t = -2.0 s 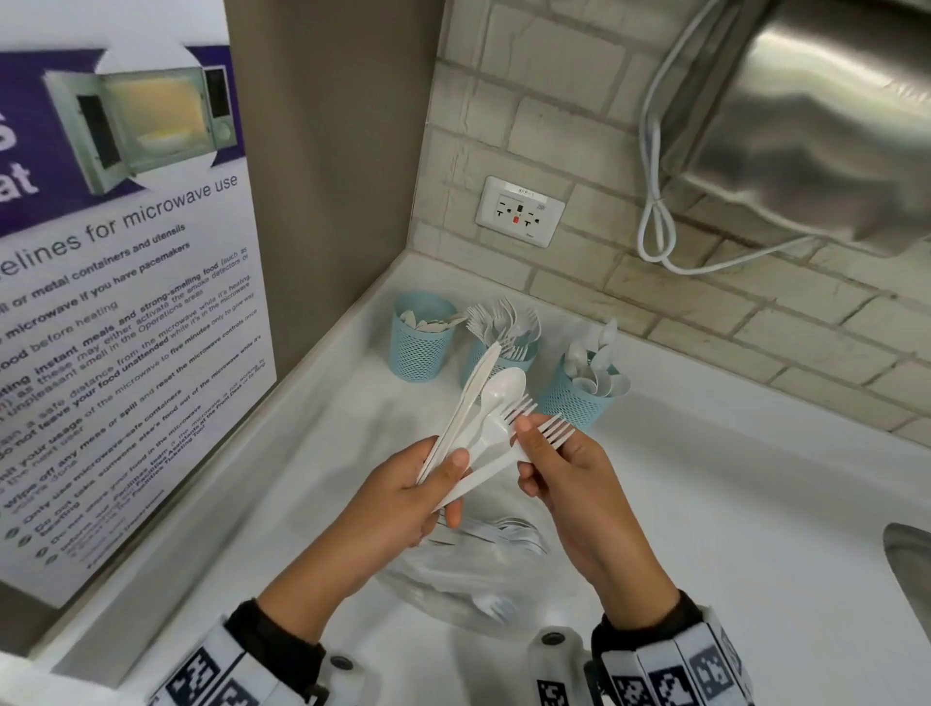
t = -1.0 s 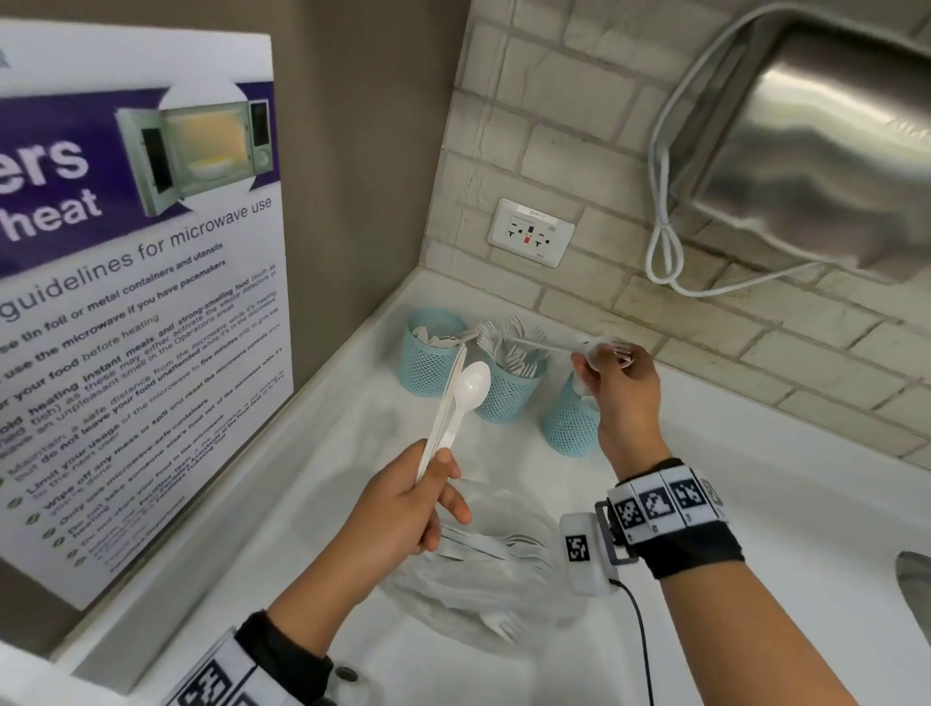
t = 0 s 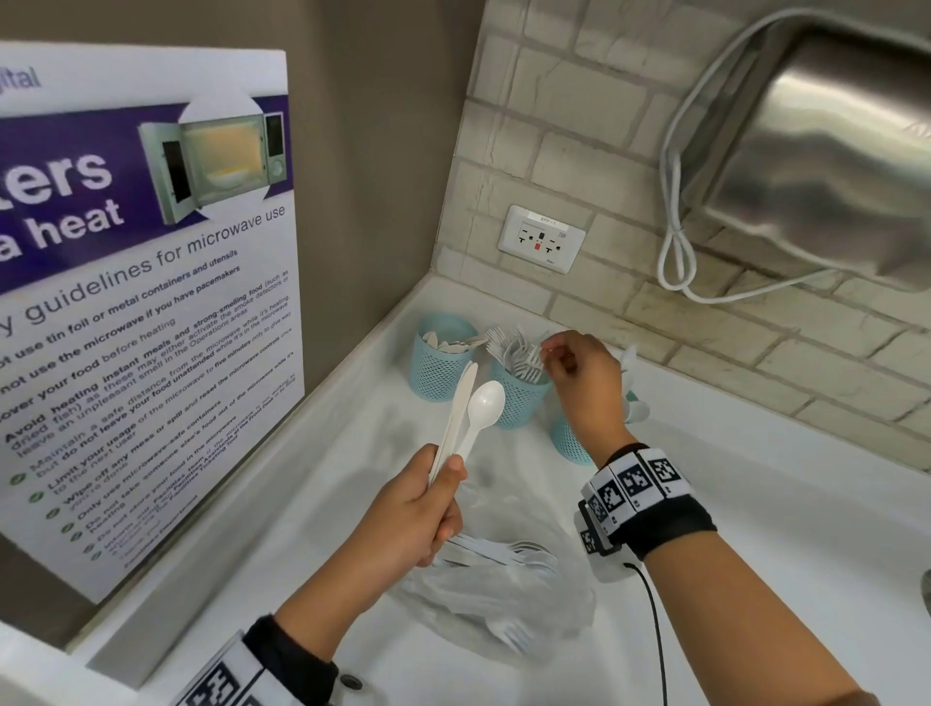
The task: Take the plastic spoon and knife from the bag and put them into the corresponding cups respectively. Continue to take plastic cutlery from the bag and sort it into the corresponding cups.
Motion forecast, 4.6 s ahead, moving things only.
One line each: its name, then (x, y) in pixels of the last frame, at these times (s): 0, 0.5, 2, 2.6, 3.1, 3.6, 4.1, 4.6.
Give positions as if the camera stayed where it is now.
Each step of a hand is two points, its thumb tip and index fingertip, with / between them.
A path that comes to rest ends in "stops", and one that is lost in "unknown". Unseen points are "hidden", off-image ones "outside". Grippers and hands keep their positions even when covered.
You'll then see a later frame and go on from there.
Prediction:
white plastic knives: (452, 422) (449, 422) (483, 444) (486, 382) (467, 335) hidden hidden hidden
left hand: (460, 455)/(463, 481) (456, 454)/(467, 476) (473, 468)/(483, 484) (423, 434)/(445, 437) (426, 445)/(448, 450) (464, 530)/(462, 528) (448, 540)/(478, 504) (436, 539)/(468, 491)
right hand: (552, 356)/(544, 346) (509, 369)/(522, 355) (505, 421)/(496, 422) (520, 337)/(501, 347) (491, 321)/(487, 316) (476, 476)/(460, 481) (446, 587)/(440, 527) (452, 570)/(448, 514)

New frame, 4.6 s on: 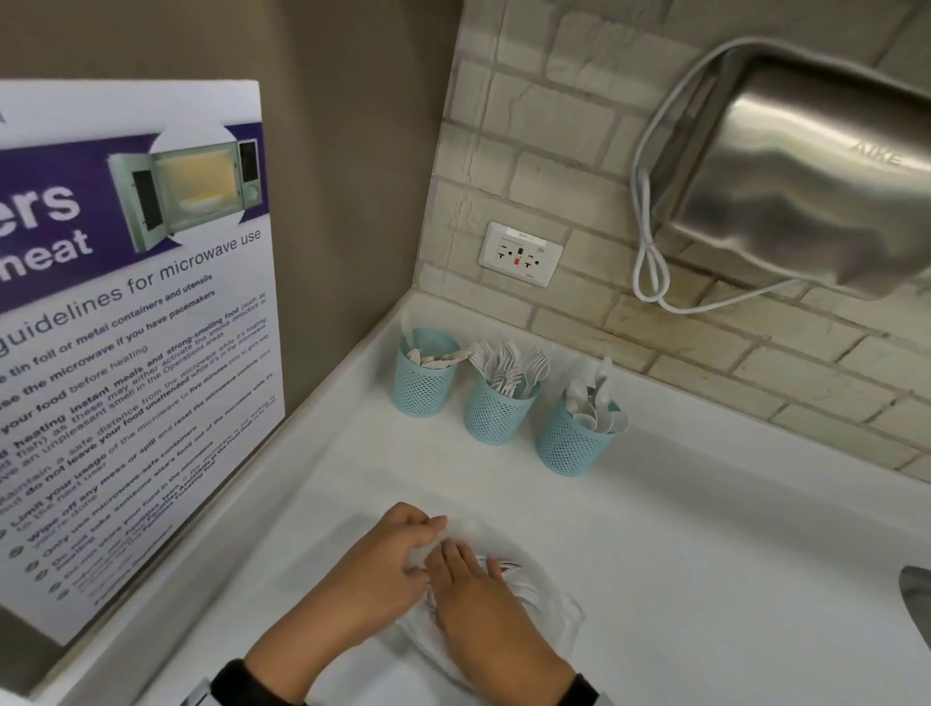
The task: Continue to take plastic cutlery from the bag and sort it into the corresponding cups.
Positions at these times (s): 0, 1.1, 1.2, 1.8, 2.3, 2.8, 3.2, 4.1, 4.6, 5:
clear plastic bag of cutlery: (492, 604) (461, 592) (461, 595) (466, 611) (468, 603) stops
bunch of white plastic cutlery: hidden (473, 514) (479, 505) (525, 514) (484, 531) (452, 475) (444, 461) (454, 466) (450, 463) (423, 456)
white plastic forks: hidden hidden hidden hidden hidden (481, 453) (471, 457) (489, 492) (473, 498) (553, 418)
white plastic spoons: hidden hidden hidden (508, 544) (481, 480) (454, 417) (447, 417) (465, 429) (476, 439) (443, 433)
left hand: (421, 559)/(453, 509) (409, 542)/(432, 484) (409, 543)/(432, 483) (425, 558)/(459, 503) (466, 485)/(489, 532) (453, 496)/(497, 471) (452, 492)/(475, 464) (463, 493)/(470, 507) (454, 488)/(471, 503) (428, 478)/(436, 507)
right hand: (439, 590)/(434, 533) (478, 530)/(455, 510) (481, 521)/(459, 507) (525, 472)/(508, 471) (503, 518)/(459, 499) (464, 554)/(411, 507) (448, 555)/(425, 523) (538, 458)/(532, 442) (511, 464)/(497, 450) (597, 389)/(587, 385)

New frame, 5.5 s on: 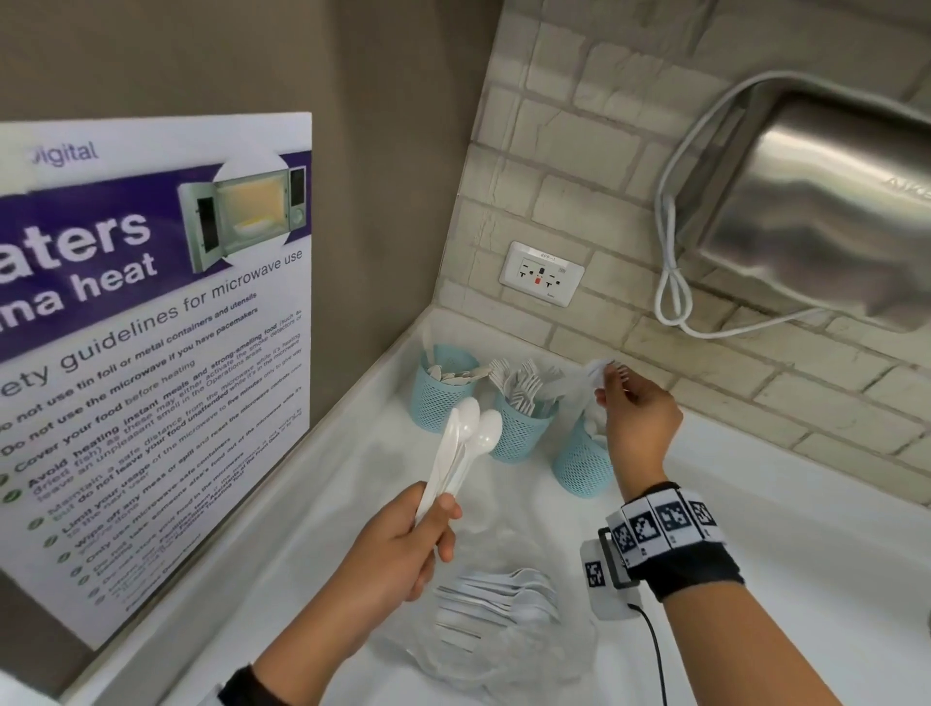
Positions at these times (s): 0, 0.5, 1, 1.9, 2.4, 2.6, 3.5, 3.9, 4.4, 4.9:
bunch of white plastic cutlery: (444, 469) (446, 470) (443, 469) (480, 486) (484, 470) (482, 468) (484, 474) (481, 480) (518, 411) (499, 360)
white plastic forks: (570, 383) (585, 385) (540, 387) hidden hidden hidden hidden hidden hidden hidden
white plastic spoons: (468, 447) (468, 449) (473, 460) (562, 438) (678, 400) (660, 414) hidden hidden hidden hidden
left hand: (447, 494)/(459, 517) (451, 500)/(462, 508) (452, 497)/(449, 513) (472, 507)/(502, 524) (458, 503)/(481, 529) (456, 503)/(479, 528) (460, 508)/(489, 517) (453, 488)/(489, 504) (439, 479)/(475, 497) (433, 484)/(463, 492)
right hand: (618, 368)/(600, 383) (639, 372)/(620, 389) (540, 394)/(531, 392) (596, 404)/(595, 412) (716, 388)/(713, 396) (684, 404)/(682, 408) (573, 399)/(565, 404) (518, 419)/(498, 421) (545, 373)/(534, 375) (528, 337)/(519, 339)

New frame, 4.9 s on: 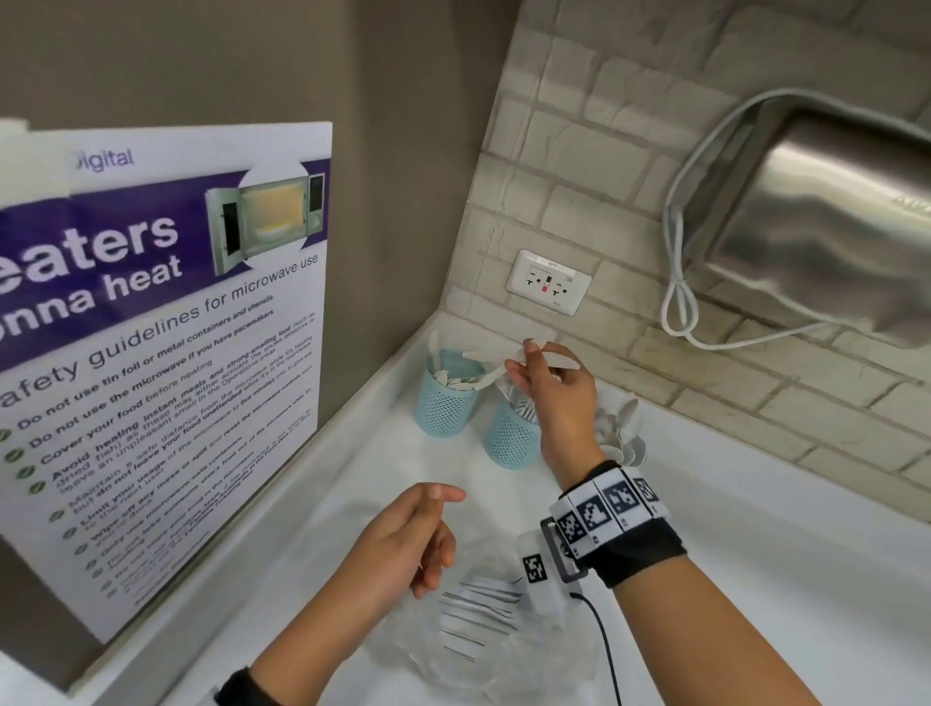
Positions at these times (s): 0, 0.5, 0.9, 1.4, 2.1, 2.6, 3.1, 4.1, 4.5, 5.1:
clear plastic bag of cutlery: (487, 623) (487, 623) (487, 623) (487, 623) (507, 621) (502, 619) (494, 625) (479, 633) (493, 625) (493, 625)
bunch of white plastic cutlery: hidden hidden hidden hidden hidden hidden (467, 589) (518, 545) (566, 524) (486, 546)
left hand: (439, 487)/(469, 497) (431, 489)/(461, 497) (434, 493)/(464, 500) (468, 535)/(480, 543) (441, 559)/(482, 523) (429, 563)/(469, 522) (427, 557)/(462, 517) (425, 556)/(466, 515) (464, 541)/(465, 508) (469, 513)/(514, 527)
right hand: (535, 345)/(527, 346) (527, 336)/(525, 338) (518, 352)/(514, 346) (513, 367)/(512, 341) (462, 657)/(444, 567) (451, 630)/(442, 565) (466, 605)/(451, 564) (502, 553)/(505, 558) (548, 504)/(535, 508) (442, 601)/(450, 594)

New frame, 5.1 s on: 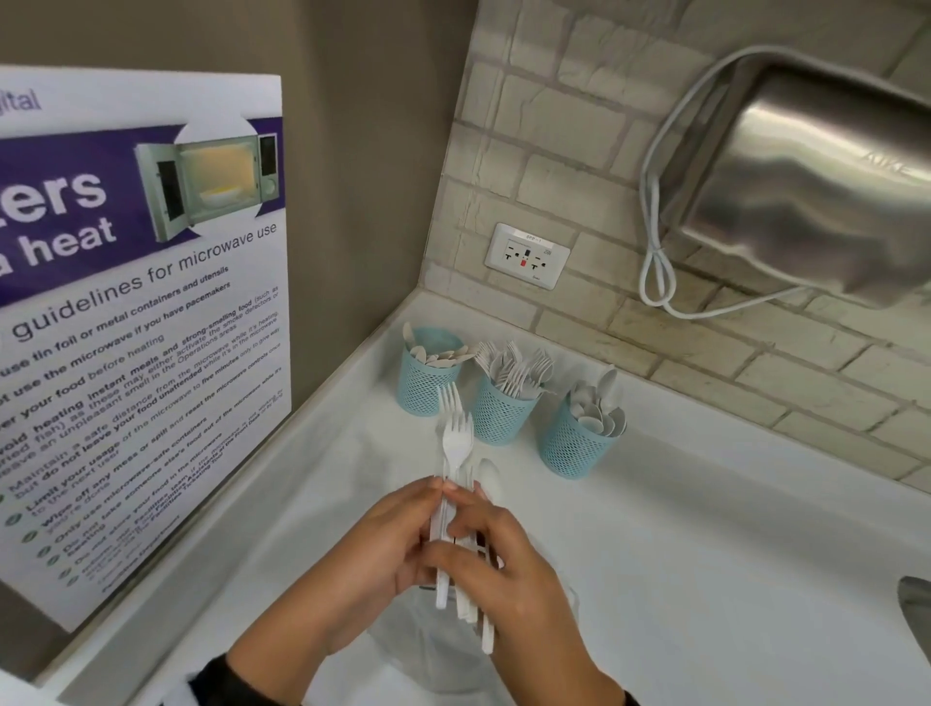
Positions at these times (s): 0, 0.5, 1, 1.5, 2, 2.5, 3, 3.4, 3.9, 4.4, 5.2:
bunch of white plastic cutlery: (463, 517) (454, 471) (452, 461) (469, 509) (479, 511) (442, 466) (425, 455) (422, 450) (431, 450) (446, 440) (464, 470)
white plastic forks: (454, 451) (457, 432) (444, 429) (485, 465) (538, 438) (578, 353) (545, 363) (512, 366) hidden hidden hidden
white plastic spoon: hidden hidden hidden hidden hidden (458, 463) (440, 453) (442, 457) (474, 468) (650, 391) hidden
left hand: (445, 486)/(492, 497) (442, 493)/(477, 497) (443, 468)/(449, 501) (477, 503)/(491, 508) (461, 509)/(464, 540) (439, 480)/(455, 499) (424, 474)/(435, 492) (420, 476)/(435, 483) (430, 473)/(442, 492) (425, 467)/(458, 477) (447, 491)/(465, 471)
right hand: (419, 572)/(425, 564) (439, 571)/(401, 546) (479, 521)/(455, 505) (477, 466)/(484, 442) (546, 415)/(539, 388) (589, 346)/(600, 337) (546, 359)/(569, 334) (520, 360)/(531, 342) (497, 439)/(491, 439) (688, 389)/(666, 366) (480, 423)/(468, 431)

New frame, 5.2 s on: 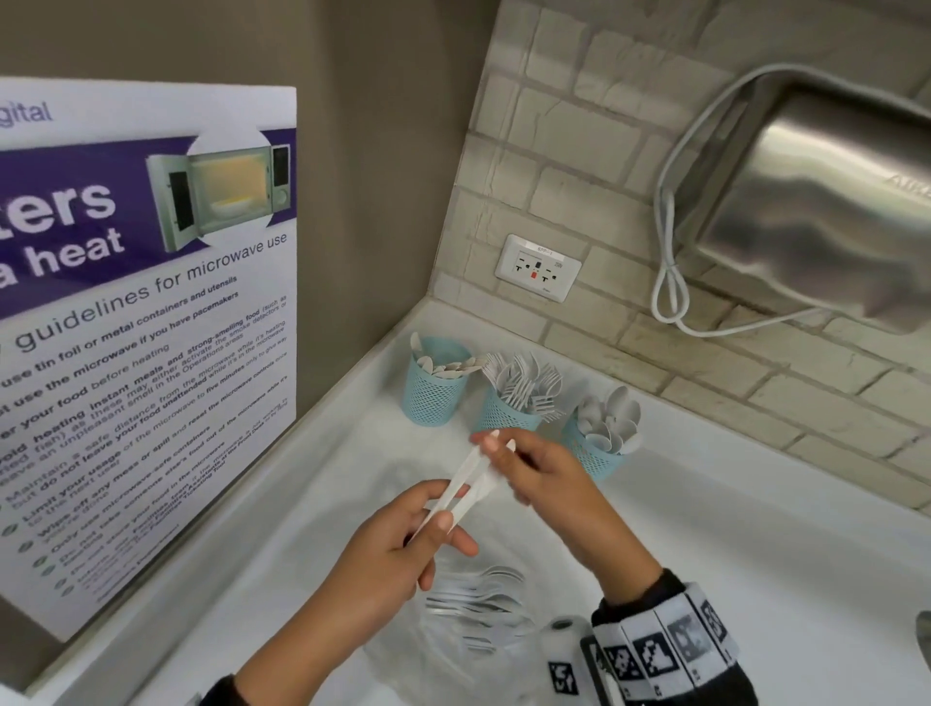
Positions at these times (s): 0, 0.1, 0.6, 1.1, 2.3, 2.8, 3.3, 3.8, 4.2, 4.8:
clear plastic bag of cutlery: (473, 614) (473, 614) (473, 614) (473, 614) (479, 608) (465, 619) (472, 637) (484, 622) stops
bunch of white plastic cutlery: (468, 488) (459, 487) (523, 363) (475, 359) hidden hidden hidden hidden hidden hidden
bunch of white plastic cutlery: hidden hidden hidden hidden hidden hidden (465, 617) (459, 613) (471, 588) (489, 549)
left hand: (450, 508)/(469, 488) (450, 507)/(466, 489) (433, 498)/(433, 464) (421, 499)/(425, 466) (507, 592)/(526, 580) (456, 628)/(453, 576) (450, 600)/(460, 563) (446, 624)/(452, 581) (469, 593)/(466, 579) (478, 550)/(474, 491)
right hand: (486, 439)/(474, 446) (468, 452)/(456, 458) (576, 354)/(569, 367) (513, 340)/(508, 342) (459, 639)/(459, 577) (441, 663)/(449, 574) (454, 651)/(467, 576) (449, 624)/(455, 581) (468, 595)/(474, 574) (482, 572)/(473, 556)

